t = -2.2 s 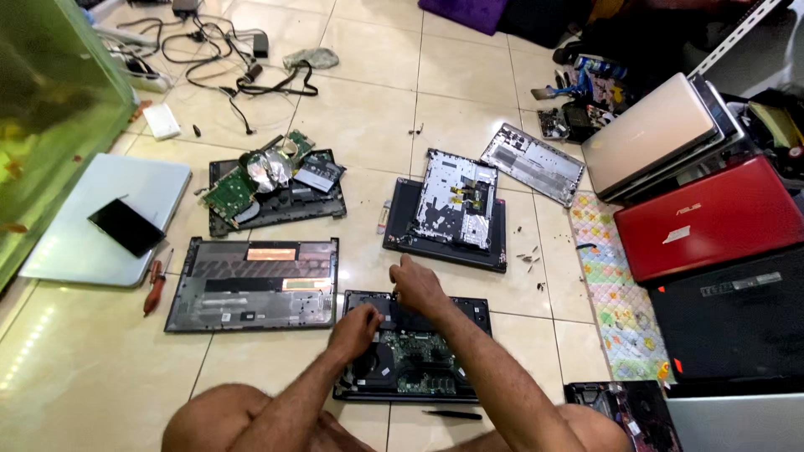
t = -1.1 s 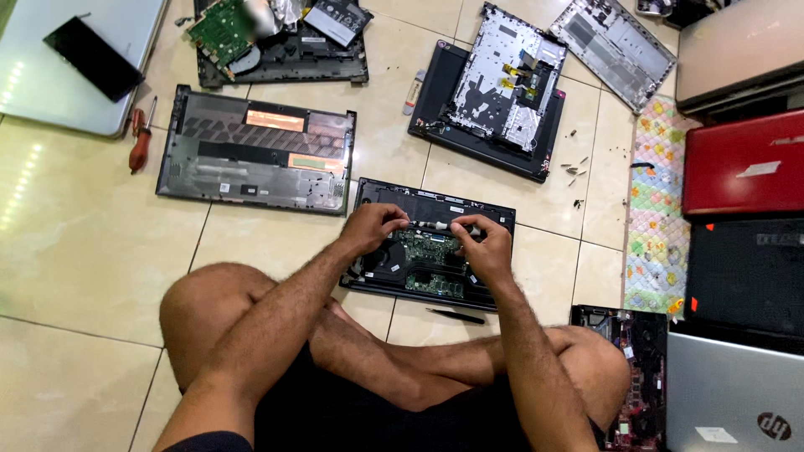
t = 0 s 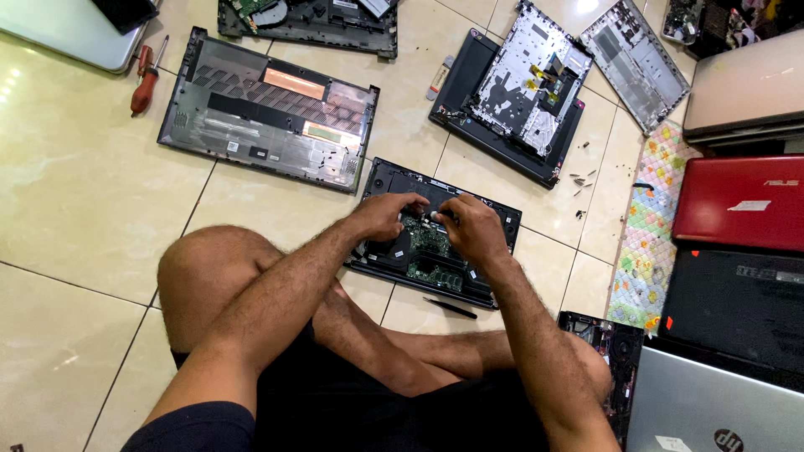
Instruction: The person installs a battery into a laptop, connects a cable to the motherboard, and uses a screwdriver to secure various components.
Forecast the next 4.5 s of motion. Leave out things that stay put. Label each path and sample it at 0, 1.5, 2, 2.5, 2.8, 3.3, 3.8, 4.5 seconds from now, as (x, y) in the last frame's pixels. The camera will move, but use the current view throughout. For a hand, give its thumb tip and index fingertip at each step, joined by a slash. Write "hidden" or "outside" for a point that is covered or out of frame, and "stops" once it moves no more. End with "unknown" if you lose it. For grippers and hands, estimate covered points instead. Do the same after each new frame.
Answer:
small silver screwdriver: (438, 217) (432, 211) (430, 210) (428, 208) (427, 210) (438, 212) (513, 242) (487, 245)
left hand: (401, 228)/(424, 203) (325, 168)/(320, 162) (332, 154)/(330, 150) (399, 213)/(398, 214) (390, 204)/(389, 205) (321, 182)/(318, 183) (323, 172)/(320, 173) (449, 237)/(453, 227)
right hand: (440, 216)/(441, 212) (431, 210)/(427, 192) (429, 203)/(430, 199) (430, 205)/(431, 199) (430, 207)/(429, 200) (439, 213)/(435, 200) (518, 242)/(525, 231) (493, 248)/(495, 245)

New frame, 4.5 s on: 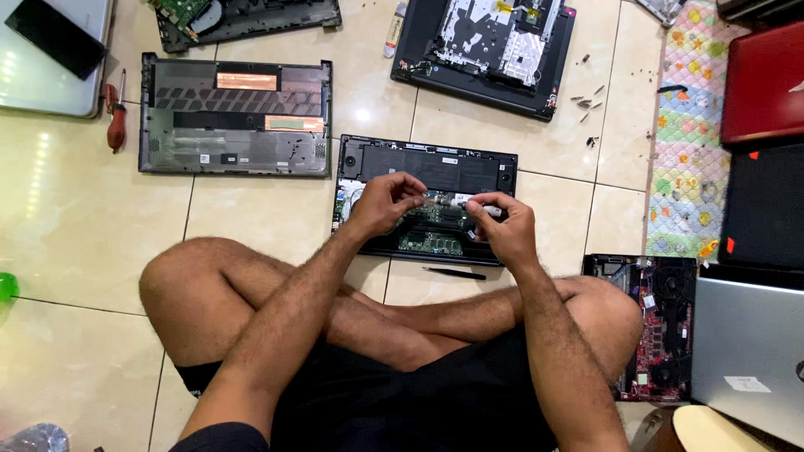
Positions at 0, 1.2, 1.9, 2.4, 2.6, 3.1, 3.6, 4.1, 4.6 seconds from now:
small silver screwdriver: (462, 202) (469, 201) (461, 198) (448, 196) (447, 194) (453, 194) (452, 194) (498, 181) (528, 183)
left hand: (421, 203)/(424, 190) (423, 203)/(432, 181) (411, 201)/(424, 182) (411, 201)/(425, 188) (410, 201)/(424, 189) (411, 202)/(426, 189) (410, 204)/(425, 190) (408, 202)/(420, 190) (347, 170)/(344, 156)
right hand: (468, 204)/(471, 201) (472, 202)/(475, 198) (465, 196)/(469, 194) (450, 190)/(448, 181) (450, 193)/(438, 165) (459, 196)/(449, 176) (452, 193)/(449, 185) (496, 184)/(503, 180) (522, 205)/(527, 194)

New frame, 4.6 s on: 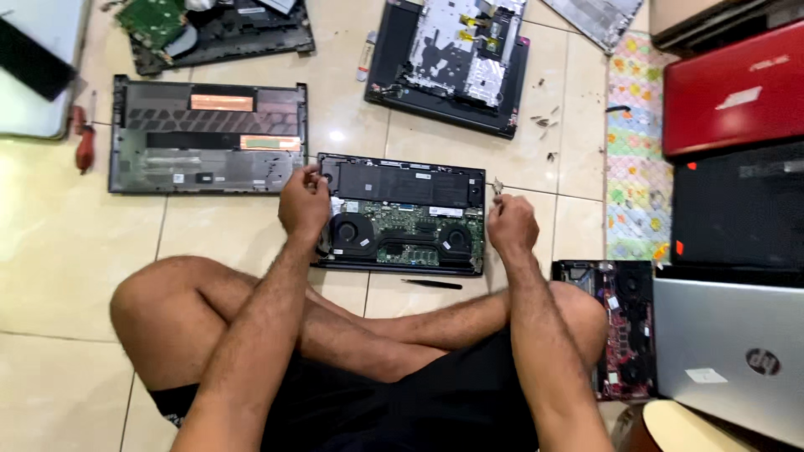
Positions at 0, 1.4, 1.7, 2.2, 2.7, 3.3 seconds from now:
laptop bottom cover with copper patches: (209, 137) (217, 143) (215, 149) (202, 171) (167, 152) (175, 160)
left hand: (325, 182)/(322, 169) (247, 118)/(234, 87) (247, 114)/(228, 85) (220, 131)/(194, 119) (169, 91)/(144, 81) (186, 116)/(168, 107)
right hand: (493, 212)/(497, 202) (469, 220)/(486, 199) (471, 216)/(487, 197) (472, 216)/(490, 197) (473, 210)/(490, 192) (466, 211)/(490, 193)

